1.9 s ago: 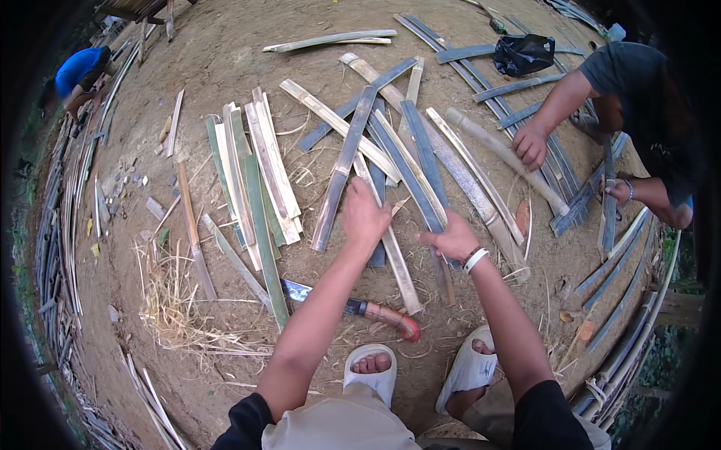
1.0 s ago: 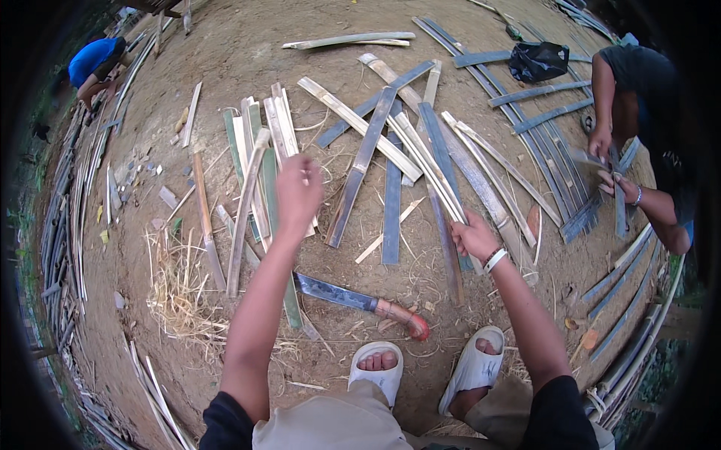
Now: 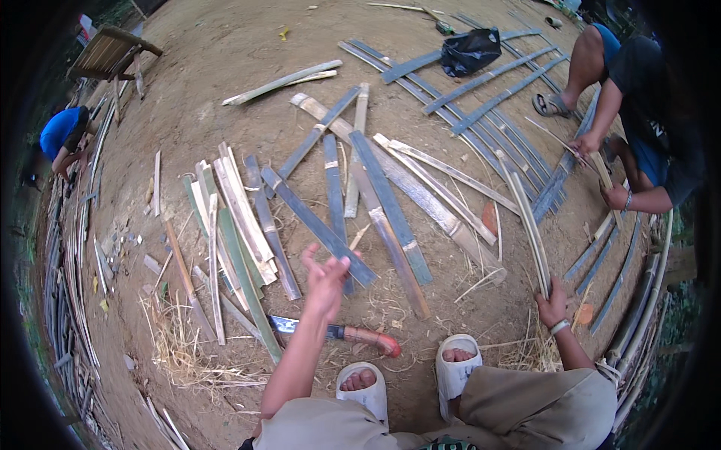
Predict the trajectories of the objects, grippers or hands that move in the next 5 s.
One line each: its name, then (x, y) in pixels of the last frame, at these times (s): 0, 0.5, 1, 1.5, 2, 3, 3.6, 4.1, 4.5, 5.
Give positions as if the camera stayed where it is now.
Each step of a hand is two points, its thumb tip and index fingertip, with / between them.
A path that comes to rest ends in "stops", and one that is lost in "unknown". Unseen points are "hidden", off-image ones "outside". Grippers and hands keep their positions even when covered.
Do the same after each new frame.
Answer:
bundle of bamboo slats: (530, 225) (512, 230) stops
bamboo slat with dark and pale sides: (318, 227) (450, 245) (520, 207) (525, 229) (525, 229) (525, 229) hidden hidden hidden hidden
dark purplish bamboo slat: (270, 228) (270, 228) (270, 228) (253, 217) (251, 211) (388, 227) (489, 197) (461, 271) (391, 272) (355, 185)
blue-gray bamboo slat: (391, 206) (391, 206) (391, 206) (391, 206) (391, 202) (370, 233) (483, 204) (464, 301) (363, 315) (310, 237)
blue-gray bamboo slat: (335, 202) (335, 202) (335, 202) (335, 202) (335, 202) (331, 209) (330, 206) (324, 222) stops
left hand: (348, 259)/(325, 244) (462, 323)/(461, 304) (289, 254)/(272, 251) (290, 264)/(272, 253) (282, 263)/(272, 254) (347, 266)/(329, 260) (332, 255)/(311, 245) (394, 268)/(389, 260) (295, 249)/(295, 248) (424, 292)/(397, 278)
right hand: (539, 294)/(550, 277) (502, 272)/(518, 247) (532, 245)/(538, 225) (413, 237)/(415, 218) (405, 223)/(411, 222) (418, 288)/(427, 262) (513, 257)/(521, 233) (502, 260)/(486, 249) (479, 262)/(466, 247) (392, 255)/(391, 238)

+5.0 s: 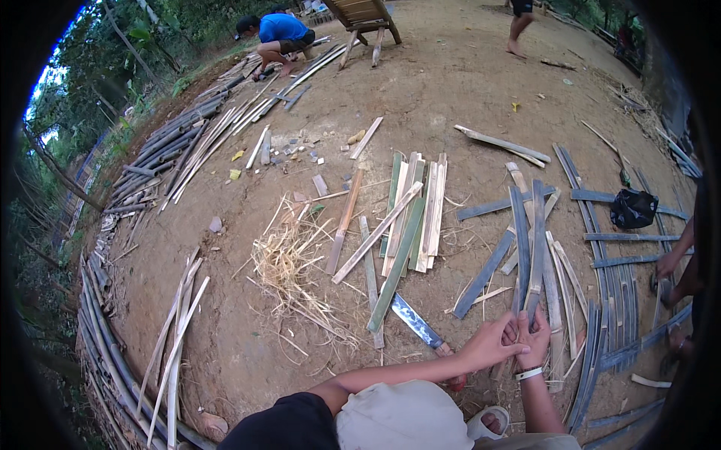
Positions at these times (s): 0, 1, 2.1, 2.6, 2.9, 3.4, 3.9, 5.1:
machete with reddish handle: (430, 337) (430, 337) (430, 337) (430, 337) (430, 337) (430, 337) (430, 340) (482, 363)
dark purplish bamboo slat: (537, 250) (589, 317) (604, 338) (604, 338) hidden hidden hidden hidden
blue-gray bamboo slat: (520, 252) (579, 306) (617, 277) (617, 277) hidden hidden hidden hidden
blue-gray bamboo slat: (484, 273) (484, 273) (590, 335) (605, 351) hidden hidden hidden hidden
blue-gray bamboo slat: (504, 204) (504, 204) (512, 197) (519, 230) (550, 323) (601, 338) (600, 347) (600, 347)
left hand: (526, 348)/(514, 329) (443, 273)/(434, 261) (473, 214)/(469, 203) (507, 250)/(498, 262) (527, 390)/(524, 386) (442, 399)/(448, 394) (423, 398)/(430, 391) (332, 270)/(323, 257)
right hand: (520, 314)/(524, 304) (567, 368)/(584, 362) (576, 374)/(590, 367) (571, 350)/(575, 345) (542, 346)/(545, 336) (582, 372)/(602, 359) (443, 371)/(456, 352) (481, 408)/(492, 405)

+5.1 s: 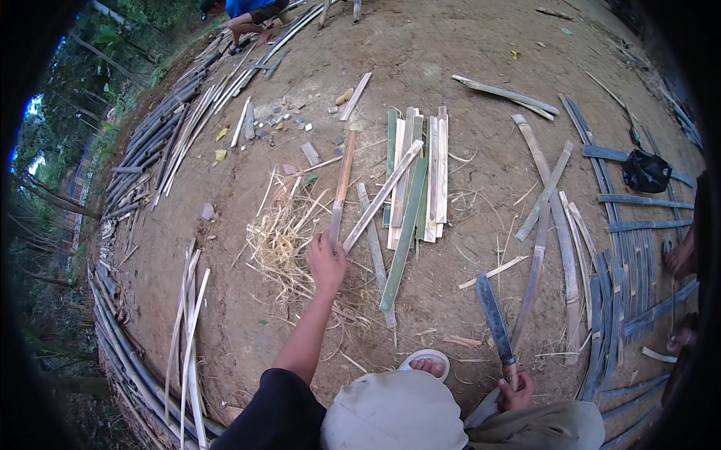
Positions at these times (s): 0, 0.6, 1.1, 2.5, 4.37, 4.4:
machete with reddish handle: (500, 335) (503, 335) (498, 335) (475, 332) (516, 341) (520, 345)
left hand: (337, 245)/(326, 232) (366, 306)/(368, 278) (322, 314)/(329, 303) (440, 353)/(445, 342) (413, 360)/(411, 349) (403, 360)/(399, 348)
right hand: (499, 381)/(510, 378) (505, 377)/(508, 378) (490, 378)/(494, 372) (484, 374)/(498, 371) (519, 381)/(525, 373) (526, 381)/(531, 373)

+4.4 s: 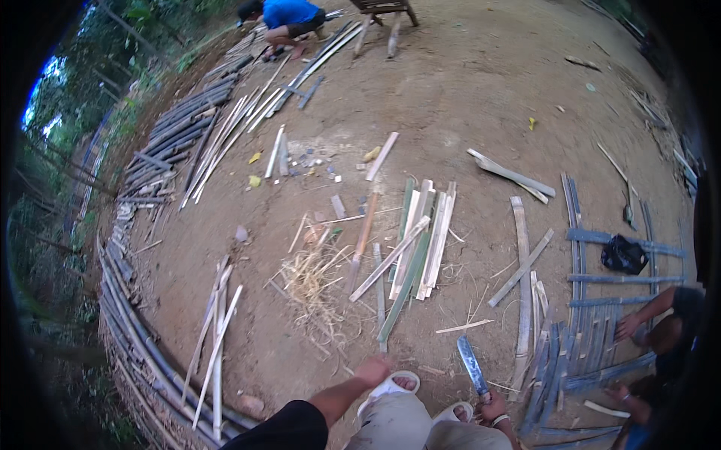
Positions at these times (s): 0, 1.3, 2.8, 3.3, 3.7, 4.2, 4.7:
machete with reddish handle: (477, 378) (207, 193) (293, 150) (268, 164) (277, 159) (280, 170) (267, 150)
bamboo slat with white inner face and dark skin: (274, 152) (274, 152) (274, 152) (267, 135) (245, 106) (244, 115) (244, 140)
short wide gray bamboo piece: (283, 154) (283, 154) (283, 154) (283, 154) (283, 154) (301, 158) (303, 158)
left hand: (388, 375)/(387, 366) (144, 275)/(147, 286) (285, 136)/(295, 130) (270, 123)/(274, 122) (248, 101)/(250, 105) (235, 117)/(235, 123) (219, 139)/(221, 144)
right hand: (478, 405)/(484, 400) (186, 215)/(207, 200) (276, 164)/(275, 165) (255, 171)/(254, 175) (266, 168)/(268, 174) (271, 173)/(273, 179) (264, 162)/(269, 162)

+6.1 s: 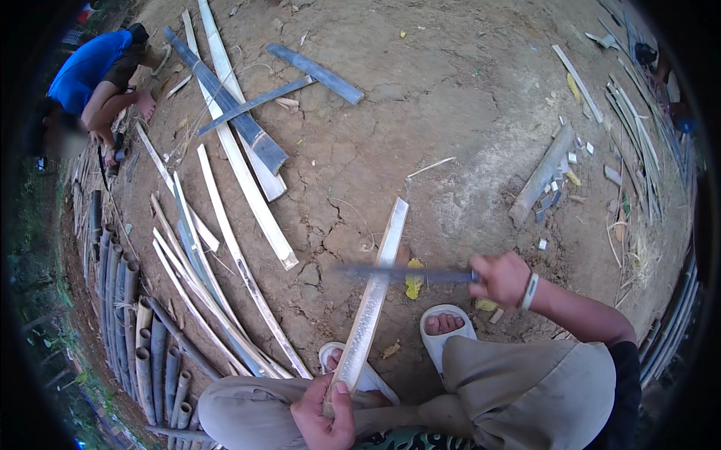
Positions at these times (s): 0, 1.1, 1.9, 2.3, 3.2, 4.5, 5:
machete with reddish handle: (426, 274) (436, 230) (423, 244) (409, 273) (409, 276) (425, 250) (395, 276)
bamboo slat with white inner face and dark skin: (370, 304) (366, 298) (361, 298) (355, 297) (357, 294) (358, 291) (371, 307)
left hand: (336, 385)/(339, 381) (322, 380)/(335, 382) (305, 379)/(330, 381) (297, 373)/(321, 376) (296, 375)/(317, 380) (311, 376)/(326, 378) (359, 395)/(365, 407)
right hand: (471, 285)/(478, 270) (471, 261)/(482, 254) (457, 276)/(468, 264) (462, 286)/(472, 272) (458, 301)/(465, 287) (474, 266)/(483, 255) (438, 303)/(448, 286)

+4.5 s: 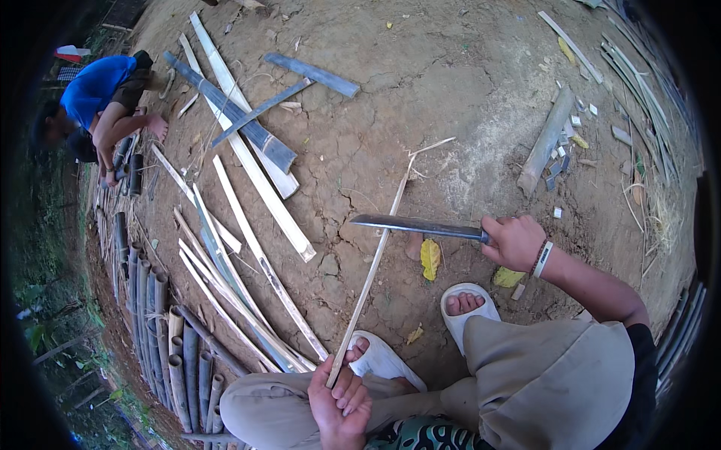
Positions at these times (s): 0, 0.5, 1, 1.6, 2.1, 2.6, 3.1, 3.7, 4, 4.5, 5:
machete with reddish handle: (437, 229) (407, 256) (404, 319) (415, 263) (420, 224) (393, 361) (398, 292) (403, 236) (407, 247) (400, 327) (399, 297)
bamboo slat with white inner face and dark skin: (372, 273) (385, 289) (386, 289) (382, 287) (381, 284) (396, 290) (400, 294) (396, 289) (389, 288) (401, 289) (406, 292)
left hand: (329, 360)/(342, 360) (375, 376)/(380, 388) (374, 377)/(376, 389) (366, 375)/(367, 387) (368, 375)/(369, 389) (394, 377)/(398, 392) (403, 373)/(410, 388) (401, 377)/(404, 391) (385, 376)/(391, 387) (386, 371)/(407, 377) (394, 369)/(415, 377)
right hand: (489, 241)/(496, 229) (453, 280)/(462, 262) (472, 297)/(476, 279) (475, 249)/(480, 237) (469, 242)/(472, 228) (457, 346)/(457, 325) (459, 298)/(467, 272) (457, 237)/(452, 222) (468, 235)/(469, 223) (463, 321)/(469, 294) (463, 299)/(469, 276)

